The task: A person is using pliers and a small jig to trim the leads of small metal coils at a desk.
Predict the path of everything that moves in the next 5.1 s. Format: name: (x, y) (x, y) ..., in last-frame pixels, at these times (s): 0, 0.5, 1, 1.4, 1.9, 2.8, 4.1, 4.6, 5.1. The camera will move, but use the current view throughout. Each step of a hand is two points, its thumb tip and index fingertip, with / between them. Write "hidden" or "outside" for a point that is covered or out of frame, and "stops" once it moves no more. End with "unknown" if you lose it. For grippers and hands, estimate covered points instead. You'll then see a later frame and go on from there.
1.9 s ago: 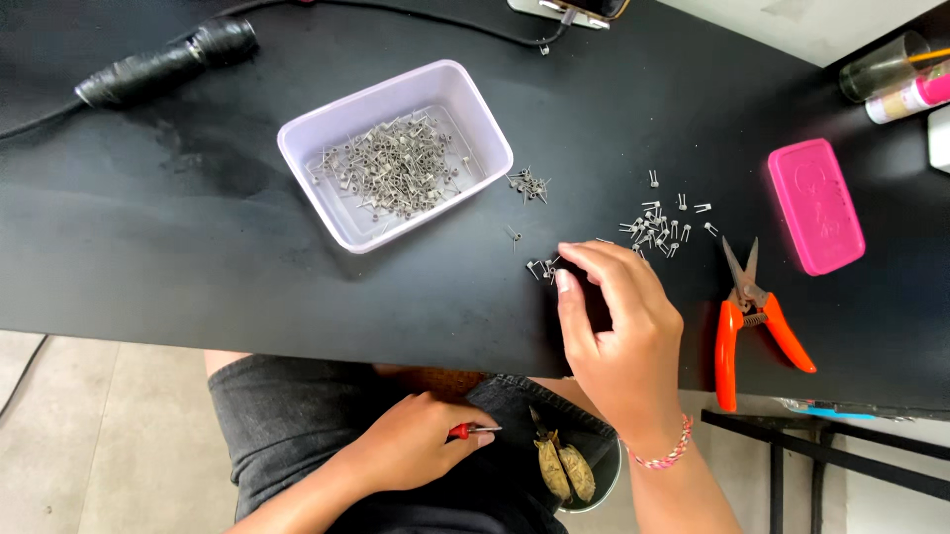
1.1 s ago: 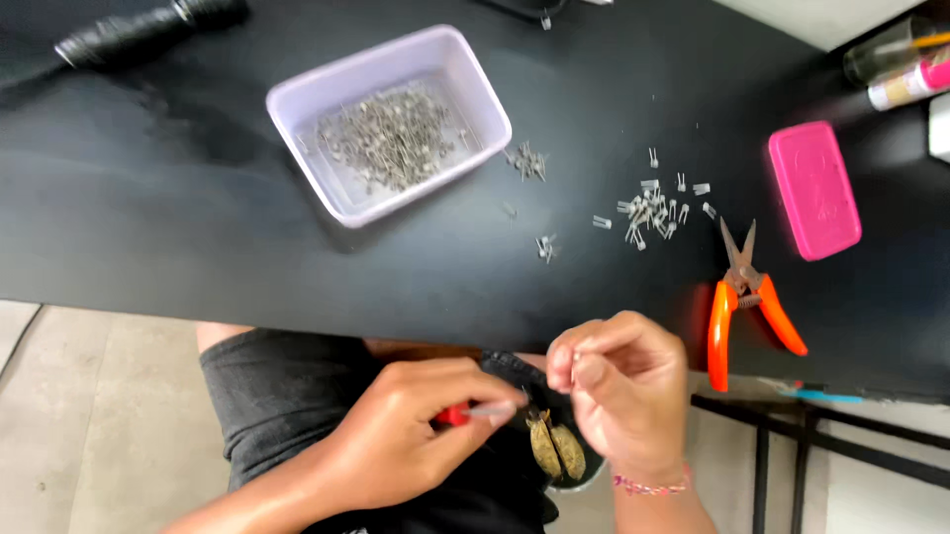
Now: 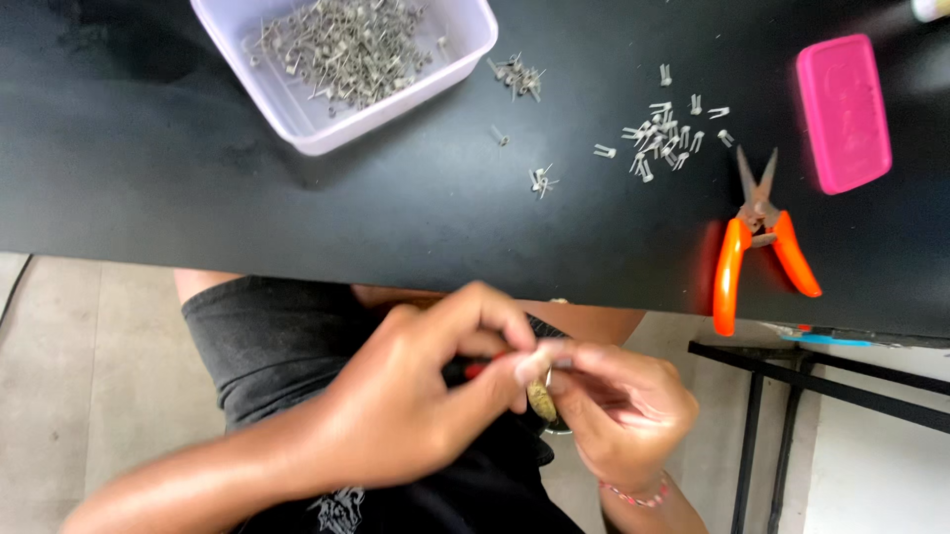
red-handled screwdriver jig: (479, 369) (541, 317) (536, 305) (528, 296) (474, 314) (528, 314) (531, 311) (538, 310) (539, 307)
pliers with yellowish wrapped handles: (542, 398) (537, 397) (575, 382) (553, 370) (541, 386) (553, 391) (553, 383) (561, 388) (563, 398)
small metal coil: (545, 365) (536, 322) (534, 310) (530, 302) (509, 303) (530, 322) (534, 320) (539, 316) (541, 311)
left hand: (540, 363)/(524, 355) (525, 303)/(531, 338) (520, 309)/(527, 315) (509, 301)/(522, 305) (487, 298)/(531, 295) (502, 330)/(531, 322) (503, 319)/(531, 324) (523, 329)/(528, 304) (522, 305)/(526, 291)
right hand: (551, 381)/(577, 353) (524, 393)/(539, 364) (594, 396)/(619, 381) (573, 387)/(598, 385) (561, 402)/(585, 402) (574, 414)/(601, 407) (575, 406)/(597, 399) (571, 413)/(606, 412) (566, 419)/(605, 424)

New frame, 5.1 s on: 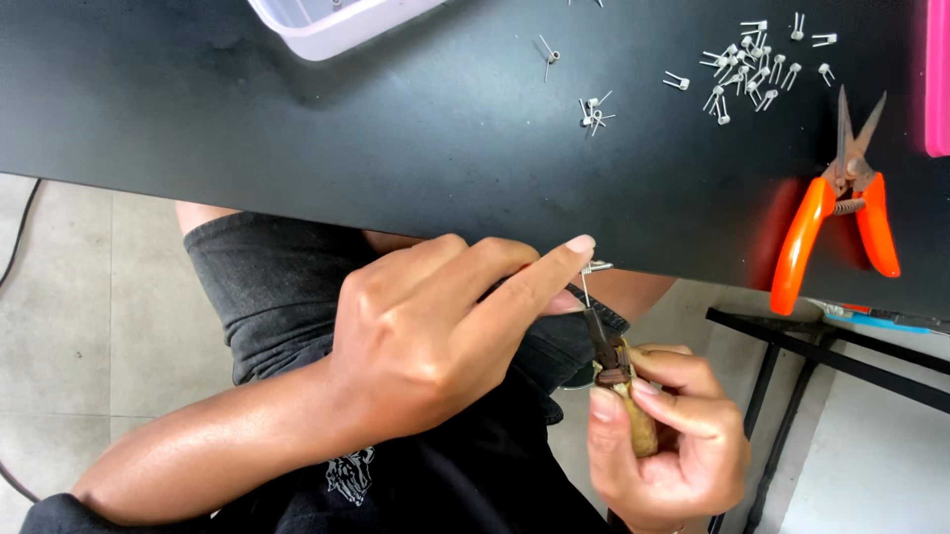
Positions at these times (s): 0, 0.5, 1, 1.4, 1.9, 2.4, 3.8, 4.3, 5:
red-handled screwdriver jig: (592, 268) (520, 279) (573, 269) (564, 319) (594, 291) (608, 300) (584, 293) (583, 290) (521, 305)
small metal coil: (586, 271) (575, 281) (564, 273) (587, 310) (581, 295) (596, 300) (591, 289) (585, 289) (592, 300)
left hand: (569, 264)/(578, 247) (567, 295)/(575, 249) (543, 264)/(556, 256) (555, 299)/(605, 317) (554, 300)/(587, 279) (587, 331)/(580, 302) (566, 291)/(569, 245) (559, 288)/(589, 290) (584, 300)/(576, 300)
right hand: (601, 393)/(645, 403) (605, 403)/(645, 403) (597, 398)/(639, 402) (621, 399)/(659, 391) (618, 396)/(655, 390) (625, 387)/(661, 384) (621, 381)/(657, 378) (615, 380)/(647, 379) (622, 399)/(655, 397)

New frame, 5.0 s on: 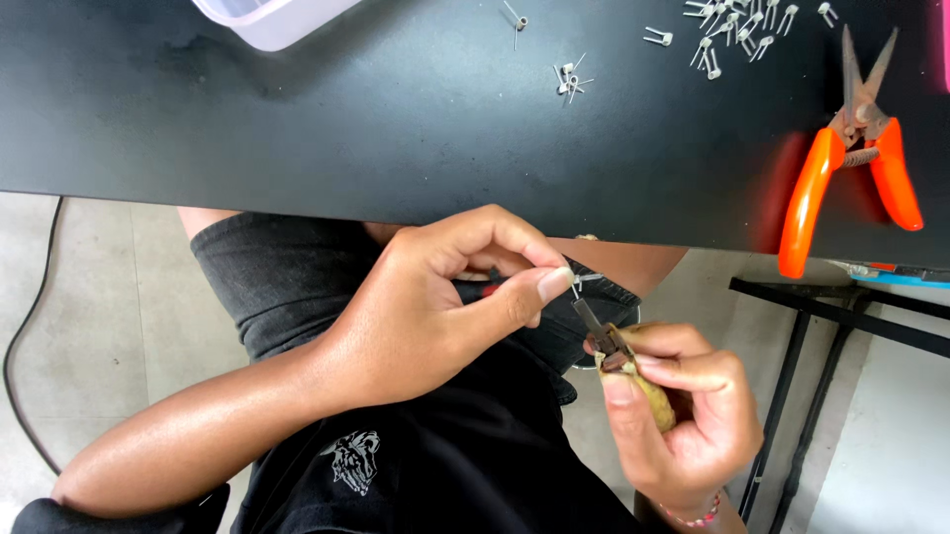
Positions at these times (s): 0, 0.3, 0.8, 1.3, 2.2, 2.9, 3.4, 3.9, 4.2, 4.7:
red-handled screwdriver jig: (496, 291) (498, 293) (488, 347) (500, 387) (503, 389) (515, 400) (529, 402) (432, 329) (442, 315) (455, 315)
pliers with yellowish wrapped handles: (620, 366) (617, 369) (634, 379) (571, 410) (575, 402) (597, 410) (613, 364) (590, 395) (592, 388) (588, 387)
small metal coil: (574, 280) (571, 278) (568, 340) (513, 417) (496, 374) (518, 393) (572, 311) hidden hidden hidden
left hand: (559, 281)/(553, 281) (551, 284)/(546, 277) (552, 365)/(551, 339) (488, 407)/(497, 397) (476, 351)/(481, 369) (497, 372)/(510, 381) (501, 380)/(530, 322) (517, 341)/(511, 368) (522, 312)/(522, 330) (535, 305)/(532, 323)
right hand: (613, 380)/(648, 377) (615, 383)/(648, 374) (646, 394)/(659, 381) (597, 410)/(550, 364) (575, 424)/(579, 404) (597, 425)/(587, 377) (631, 371)/(646, 370) (606, 412)/(626, 397) (602, 411)/(634, 394) (607, 414)/(638, 392)

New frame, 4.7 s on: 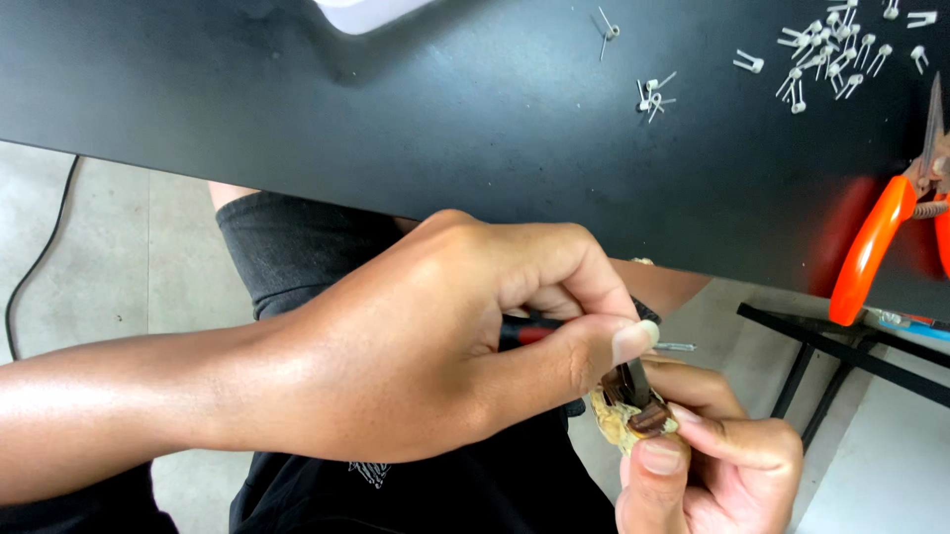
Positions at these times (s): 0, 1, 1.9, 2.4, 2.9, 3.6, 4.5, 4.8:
red-handled screwdriver jig: (537, 335) (545, 331) (543, 457) (536, 384) (520, 399) (536, 395) (487, 414) (535, 341)
pliers with yellowish wrapped handles: (641, 417) (650, 400) outside outside outside (709, 520) (690, 403) (591, 339)
small metal coil: hidden hidden hidden (585, 471) (588, 461) (591, 446) (591, 445) (634, 348)
left hand: (637, 339)/(617, 354) (637, 333)/(618, 337) outside/(561, 489) (519, 487)/(544, 414) (579, 480)/(601, 467) (580, 471)/(625, 454) (586, 466)/(602, 430) (624, 357)/(624, 325)
right hand: (664, 450)/(693, 428) (663, 436)/(696, 419) outside (611, 473)/outside (633, 514)/outside (617, 475)/(668, 463) (619, 390)/(644, 358) (563, 336)/(603, 280)

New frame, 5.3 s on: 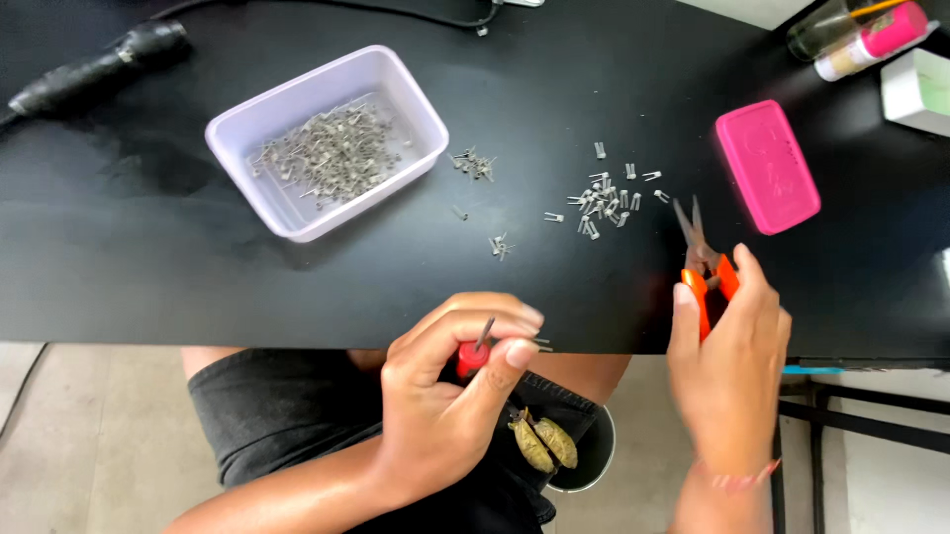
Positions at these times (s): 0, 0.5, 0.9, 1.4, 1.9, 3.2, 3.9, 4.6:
red-handled screwdriver jig: (473, 353) (523, 318) (517, 323) (519, 328) (496, 323) (442, 440) (452, 431) (456, 439)
orange-handled snips: (708, 276) (597, 378) (591, 382) (591, 388) (650, 358) (711, 277) stops
small metal coil: (539, 344) (592, 313) (587, 320) (589, 325) (564, 321) (468, 318) hidden hidden
left hand: (521, 341)/(524, 339) (573, 302)/(575, 317) (567, 305)/(570, 326) (569, 309)/(575, 329) (545, 312)/(548, 321) (463, 448)/(471, 446) (476, 440)/(479, 435) (478, 451)/(483, 444)
right hand: (687, 293)/(743, 252) (595, 426)/(626, 360) (588, 428)/(615, 368) (591, 432)/(616, 373) (655, 403)/(679, 341) (496, 347)/(480, 337) (532, 264)/(523, 258) (540, 285)/(516, 269)

